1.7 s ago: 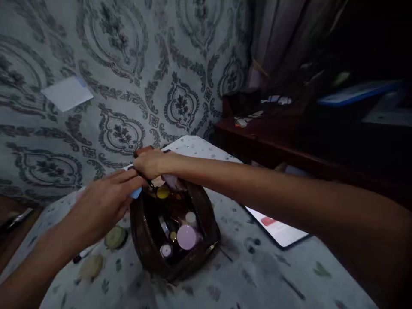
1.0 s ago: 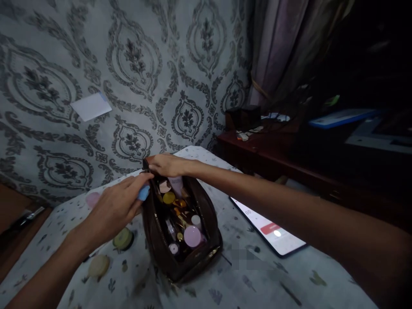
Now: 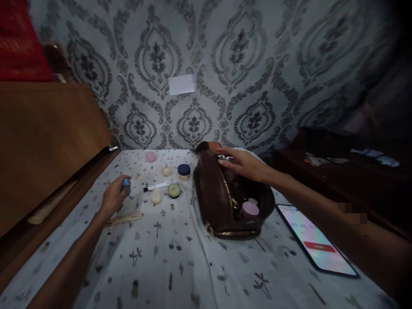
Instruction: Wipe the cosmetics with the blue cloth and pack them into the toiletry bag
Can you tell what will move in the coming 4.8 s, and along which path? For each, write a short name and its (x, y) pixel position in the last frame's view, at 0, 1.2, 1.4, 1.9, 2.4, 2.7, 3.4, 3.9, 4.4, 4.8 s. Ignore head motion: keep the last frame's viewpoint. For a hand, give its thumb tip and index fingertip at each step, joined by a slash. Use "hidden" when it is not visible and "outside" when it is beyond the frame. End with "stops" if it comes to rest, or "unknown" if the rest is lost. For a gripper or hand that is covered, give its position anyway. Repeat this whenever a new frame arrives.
blue cloth: (126, 183) (161, 210) (160, 215) (157, 220) (160, 218) (157, 213) (141, 203) (144, 203) (157, 216) (155, 214)
white tube with black cap: (156, 186) (177, 194) (179, 199) (177, 197) (175, 196) (166, 202) (158, 209) (159, 208) (167, 201) (164, 203)
left hand: (128, 185)/(130, 181) (165, 209)/(168, 203) (166, 215)/(172, 206) (163, 211)/(168, 208) (165, 218)/(167, 213) (157, 214)/(164, 210) (147, 194)/(146, 196) (149, 197)/(148, 194) (162, 214)/(164, 215) (159, 210)/(161, 211)
right hand: (220, 161)/(213, 153) (165, 209)/(163, 203) (166, 210)/(163, 206) (166, 212)/(164, 209) (164, 218)/(165, 210) (158, 225)/(157, 220) (157, 231)/(158, 215) (157, 229)/(162, 215) (162, 223)/(167, 209) (160, 225)/(164, 210)

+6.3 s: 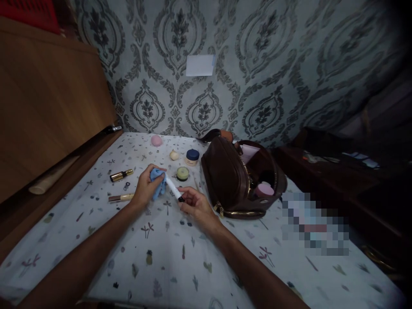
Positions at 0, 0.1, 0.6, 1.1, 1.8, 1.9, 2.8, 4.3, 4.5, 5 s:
blue cloth: (158, 180) (157, 181) (169, 186) (156, 174) (162, 179) (158, 175) (174, 190) (167, 191) stops
white tube with black cap: (173, 188) (174, 188) (179, 187) (172, 186) (174, 189) (173, 188) hidden (186, 205) (186, 202) (184, 199)
left hand: (165, 174)/(163, 172) (165, 173)/(162, 173) (174, 185)/(174, 184) (162, 173)/(160, 175) (164, 178)/(165, 178) (162, 175)/(162, 176) (176, 188)/(176, 189) (175, 180)/(177, 178) (176, 183)/(177, 183) (176, 183)/(174, 188)
right hand: (176, 206)/(176, 191) (177, 203)/(177, 190) (182, 195)/(181, 189) (178, 201)/(177, 191) (178, 201)/(178, 190) (177, 200)/(177, 190) (179, 202)/(174, 198) (180, 193)/(176, 199) (180, 193)/(177, 200) (178, 203)/(179, 195)

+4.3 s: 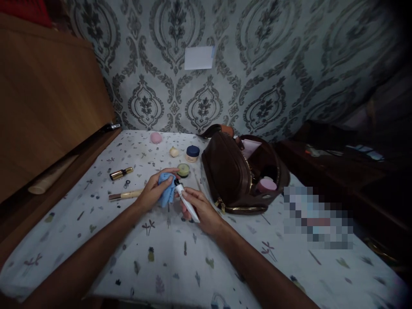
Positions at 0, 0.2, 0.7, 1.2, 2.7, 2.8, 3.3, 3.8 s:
blue cloth: (167, 188) (166, 189) (165, 190) (164, 188) (173, 195) (175, 194) (168, 200) (211, 207)
white tube with black cap: (187, 202) (187, 199) (185, 196) (182, 194) (181, 199) (183, 197) (200, 191) (279, 217)
left hand: (175, 177)/(178, 174) (176, 180)/(178, 180) (176, 180)/(175, 185) (175, 178)/(173, 182) (186, 183)/(183, 179) (189, 185)/(185, 181) (183, 192)/(176, 185) (228, 200)/(217, 195)
right hand: (181, 190)/(177, 196) (181, 190)/(178, 197) (179, 200)/(179, 192) (180, 191)/(179, 194) (177, 206)/(181, 201) (179, 203)/(182, 199) (202, 189)/(200, 186) (296, 220)/(284, 214)

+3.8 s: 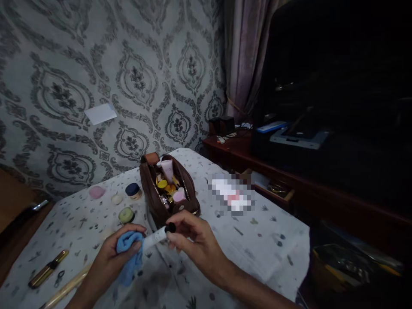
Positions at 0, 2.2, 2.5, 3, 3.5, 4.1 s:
blue cloth: (130, 253) (154, 184) stops
white tube with black cap: (156, 238) (199, 159) (173, 146) (155, 155) hidden hidden
left hand: (140, 238)/(141, 233) (154, 184)/(162, 172) (153, 183)/(163, 172) (150, 184)/(162, 175) stops
right hand: (165, 234)/(166, 230) (211, 162)/(209, 154) (183, 144)/(180, 142) (159, 151)/(153, 148) (152, 162)/(146, 163) (154, 164)/(151, 167)

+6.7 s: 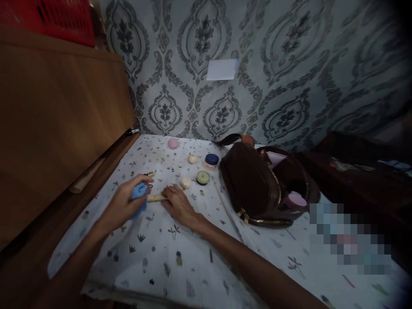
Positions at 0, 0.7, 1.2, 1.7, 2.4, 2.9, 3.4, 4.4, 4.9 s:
blue cloth: (139, 196) (167, 201) (183, 181) (189, 197) (188, 197) (189, 199) (190, 200) (194, 216) (185, 198)
wooden-handled makeup brushes: (156, 198) (184, 203) (207, 195) (202, 204) (203, 202) (212, 206) (210, 207) (212, 207) (216, 197)
left hand: (149, 192)/(153, 181) (174, 198)/(178, 196) (190, 169)/(187, 167) (198, 188)/(189, 194) (195, 185)/(189, 192) (200, 194)/(196, 187) (201, 193)/(195, 190) (211, 215)/(206, 209) (200, 193)/(192, 190)
right hand: (163, 202)/(161, 199) (192, 210)/(190, 207) (212, 199)/(204, 205) (209, 204)/(198, 212) (208, 203)/(206, 204) (214, 200)/(207, 206) (213, 205)/(205, 206) (222, 199)/(210, 195) (230, 195)/(222, 188)

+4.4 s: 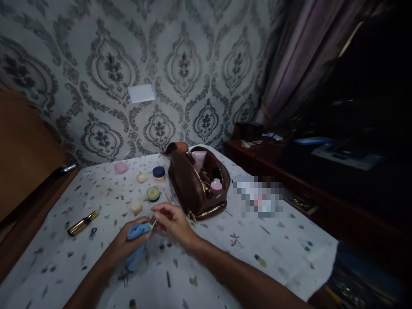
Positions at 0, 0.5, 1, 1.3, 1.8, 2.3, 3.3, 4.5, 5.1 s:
blue cloth: (136, 243) (127, 226) (114, 217) (122, 217) (123, 213) (123, 215) (125, 218) (126, 217) (184, 186)
wooden-handled makeup brushes: (153, 223) (150, 212) (142, 215) (144, 215) (147, 222) (144, 211) (144, 221) (154, 204) (230, 173)
left hand: (152, 233)/(151, 227) (140, 214)/(137, 213) (119, 203)/(120, 202) (133, 208)/(131, 202) (136, 207)/(132, 207) unknown
right hand: (154, 212)/(152, 211) (161, 205)/(158, 200) (152, 228)/(151, 223) (151, 224)/(153, 223) (143, 225)/(151, 225) (150, 214)/(153, 221) (150, 237)/(148, 228) (164, 206)/(162, 206) (246, 171)/(239, 169)

